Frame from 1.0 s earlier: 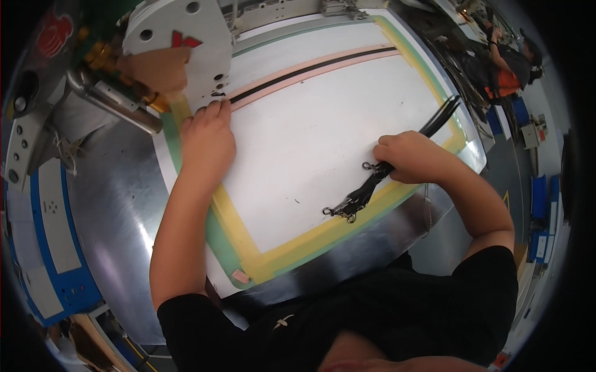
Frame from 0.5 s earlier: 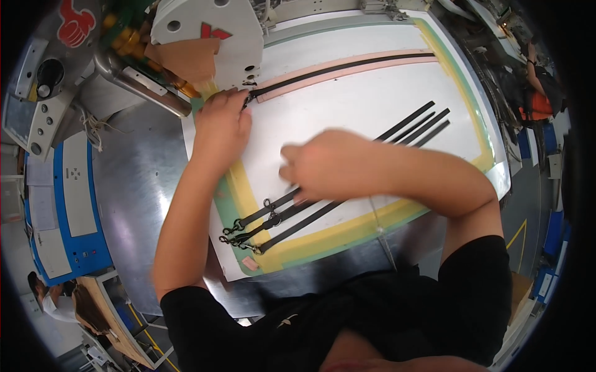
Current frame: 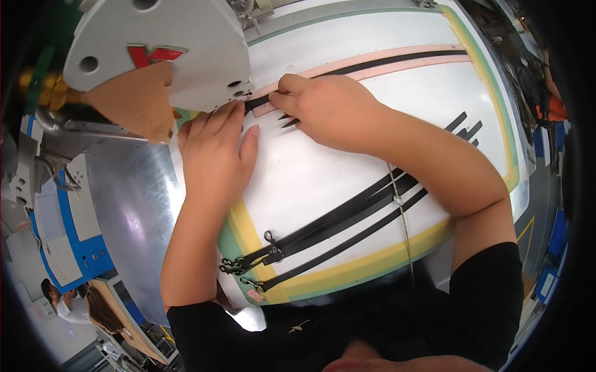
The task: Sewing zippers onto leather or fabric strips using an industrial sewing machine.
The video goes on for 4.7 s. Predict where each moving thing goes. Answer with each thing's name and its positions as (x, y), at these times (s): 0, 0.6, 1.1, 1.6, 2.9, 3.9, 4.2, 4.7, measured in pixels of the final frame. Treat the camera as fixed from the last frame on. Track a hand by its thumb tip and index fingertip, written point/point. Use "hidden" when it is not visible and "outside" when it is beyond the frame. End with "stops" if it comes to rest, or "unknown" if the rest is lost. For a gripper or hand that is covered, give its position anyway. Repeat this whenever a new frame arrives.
left hand: (253, 132)/(241, 105) (260, 136)/(244, 109) (263, 138)/(249, 110) (258, 144)/(243, 121) (274, 141)/(247, 103) (273, 140)/(248, 103) (271, 140)/(245, 102) (271, 135)/(247, 100)

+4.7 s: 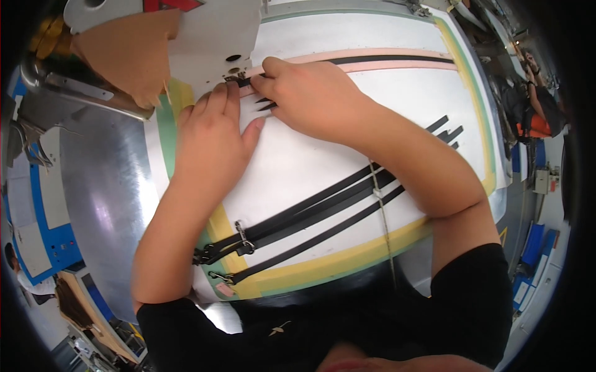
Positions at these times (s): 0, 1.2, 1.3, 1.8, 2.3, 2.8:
single black strap with metal clasp: (330, 61) (347, 55) (320, 55) (289, 63) (273, 67) (264, 70)
black thread snips: (267, 104) (281, 87) (301, 80) (293, 84) (315, 79) (288, 88)
left hand: (253, 121)/(233, 83) (258, 114)/(238, 81) (253, 114)/(231, 81) (258, 114)/(232, 80) (232, 122)/(203, 91) (287, 113)/(251, 75)
right hand: (281, 101)/(273, 93) (299, 89)/(285, 74) (313, 85)/(298, 70) (309, 88)/(299, 73) (328, 84)/(312, 67) (306, 89)/(299, 82)

